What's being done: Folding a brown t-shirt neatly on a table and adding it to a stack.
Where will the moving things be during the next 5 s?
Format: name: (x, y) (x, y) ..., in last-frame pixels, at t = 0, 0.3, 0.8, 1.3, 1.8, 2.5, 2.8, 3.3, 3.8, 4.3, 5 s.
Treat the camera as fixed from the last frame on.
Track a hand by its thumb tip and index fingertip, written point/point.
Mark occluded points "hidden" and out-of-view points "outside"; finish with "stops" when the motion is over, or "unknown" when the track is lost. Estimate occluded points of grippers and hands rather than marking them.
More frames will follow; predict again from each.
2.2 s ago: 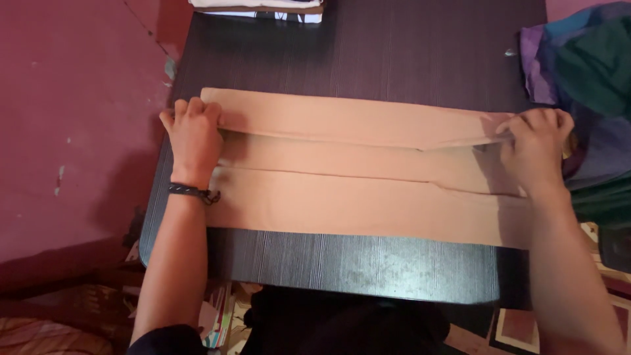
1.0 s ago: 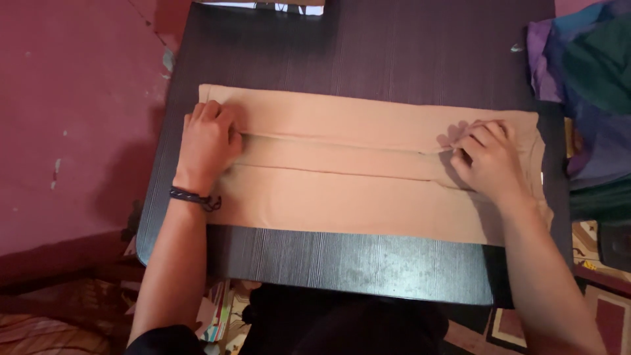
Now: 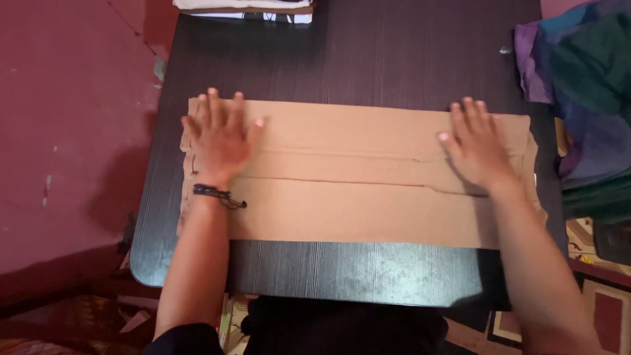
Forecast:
brown t-shirt: (361, 174) (361, 174) (361, 172) (354, 140) (361, 139) (359, 141) (360, 140) (363, 140) (363, 141) (351, 129) (345, 108)
left hand: (259, 120)/(241, 94) (246, 120)/(218, 97) (296, 150)/(288, 116) (289, 151)/(274, 134) (275, 176)/(268, 157) (268, 167)/(262, 160) (269, 164)/(253, 151) (262, 160)/(245, 147) (252, 154)/(233, 130) (281, 167)/(273, 133) (280, 174)/(278, 152)
right hand: (442, 138)/(455, 107) (468, 138)/(484, 113) (411, 166)/(417, 133) (394, 130)/(403, 112) (424, 166)/(429, 137) (440, 147)/(443, 143) (442, 145)/(452, 136) (457, 138)/(468, 133) (476, 123)/(480, 116) (383, 130)/(389, 97) (361, 89)/(376, 67)

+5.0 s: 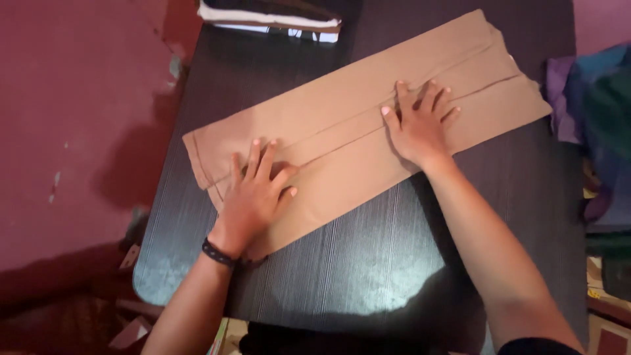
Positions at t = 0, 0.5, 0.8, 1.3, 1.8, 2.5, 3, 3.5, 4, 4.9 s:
brown t-shirt: (365, 128) (386, 137) (391, 137) (438, 132) (442, 136) (422, 164) (423, 176) (434, 160) (441, 118) (436, 109)
left hand: (294, 192)/(294, 170) (339, 242)/(345, 205) (347, 255)/(354, 210) (410, 296)/(427, 254) (362, 218)/(370, 215) (329, 183)/(352, 192) (337, 216)/(351, 222) (344, 236)/(353, 234) (376, 95)/(391, 90) (369, 97)/(371, 69)
right hand: (383, 109)/(399, 85) (407, 100)/(408, 72) (403, 114)/(420, 85) (450, 111)/(459, 81) (450, 207)/(450, 182) (485, 234)/(457, 216) (476, 266)/(459, 254) (481, 286)/(472, 278) (529, 119)/(527, 114) (501, 137)/(516, 110)

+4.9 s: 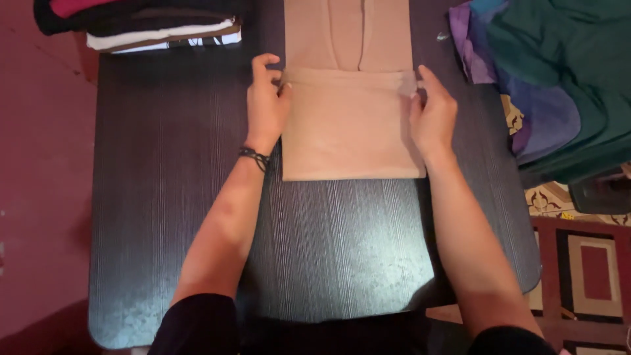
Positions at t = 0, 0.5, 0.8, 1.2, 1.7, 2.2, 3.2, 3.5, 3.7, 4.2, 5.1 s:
brown t-shirt: (349, 87) (348, 89) (350, 92) (351, 92) (351, 92) (351, 92) (359, 103) (359, 107) (361, 109) (356, 108) (350, 87)
left hand: (284, 90)/(275, 61) (327, 119)/(321, 88) (331, 131)/(322, 99) (331, 130)/(322, 98) (331, 132)/(323, 99) (329, 134)/(323, 101) (290, 166)/(320, 129) (289, 177)/(314, 145) (280, 173)/(309, 157) (287, 121)/(309, 120) (298, 59)/(280, 64)
right hand: (418, 99)/(423, 71) (365, 126)/(374, 96) (369, 138)/(375, 106) (368, 137)/(375, 106) (368, 137)/(375, 105) (369, 136)/(376, 105) (426, 181)/(401, 164) (420, 204)/(394, 172) (424, 194)/(398, 181) (470, 118)/(458, 118) (405, 46)/(413, 51)

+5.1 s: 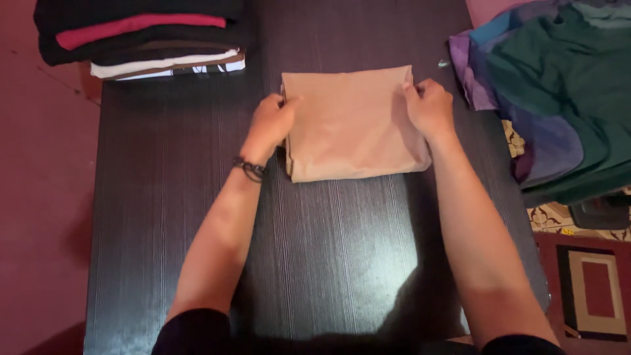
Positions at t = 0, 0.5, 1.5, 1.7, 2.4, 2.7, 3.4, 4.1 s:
brown t-shirt: (353, 124) (353, 121) (352, 138) (351, 139) (350, 150) (348, 146) (345, 184) (349, 182)
left hand: (304, 100)/(287, 103) (288, 88)/(283, 95) (290, 179)/(277, 152) (291, 175)/(278, 157) (320, 176)/(316, 149) (320, 187)/(317, 151) (324, 193)/(315, 149) (314, 225)/(300, 162)
right hand: (406, 88)/(413, 92) (415, 86)/(417, 94) (418, 171)/(437, 149) (418, 182)/(434, 151) (391, 164)/(397, 136) (372, 172)/(385, 133) (362, 167)/(366, 132) (354, 197)/(368, 155)

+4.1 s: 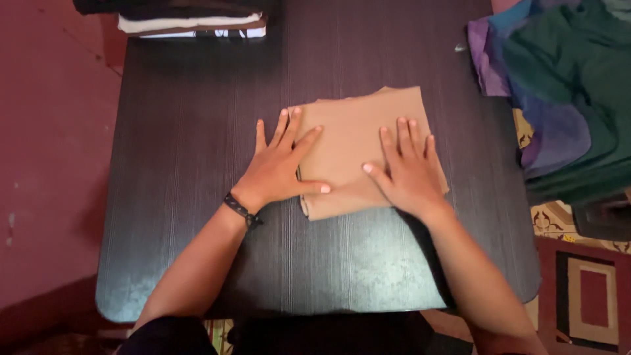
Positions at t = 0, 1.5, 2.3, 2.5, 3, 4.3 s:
brown t-shirt: (365, 152) (362, 131) (357, 132) (358, 134) (354, 136) (357, 89)
left hand: (327, 191)/(317, 129) (311, 173)/(302, 146) (298, 171)/(301, 161) (298, 174)/(300, 164) (298, 188)/(302, 168) (210, 110)/(218, 108)
right hand: (367, 168)/(385, 129) (430, 140)/(437, 132) (419, 142)/(424, 141) (389, 149)/(393, 140) (389, 151)/(385, 130) (412, 66)/(398, 45)

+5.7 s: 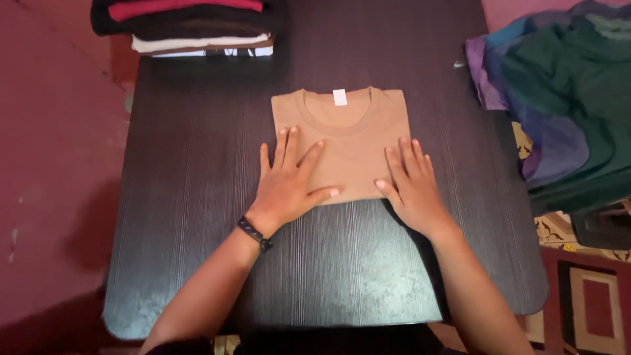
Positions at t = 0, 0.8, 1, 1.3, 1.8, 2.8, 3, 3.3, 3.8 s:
brown t-shirt: (342, 147) (342, 147) (342, 151) (340, 159) (274, 150) outside outside outside outside
left hand: (337, 191)/(319, 143) (303, 154)/(278, 145) (301, 154)/(285, 145) (294, 152)/(271, 138) (205, 144)/(210, 138) outside outside outside (288, 113)/(287, 87)
right hand: (380, 182)/(389, 150) (385, 164)/(412, 158) (380, 164)/(404, 159) (391, 160)/(406, 159) (325, 146)/(331, 135) outside outside (249, 13)/outside (359, 156)/(354, 137)

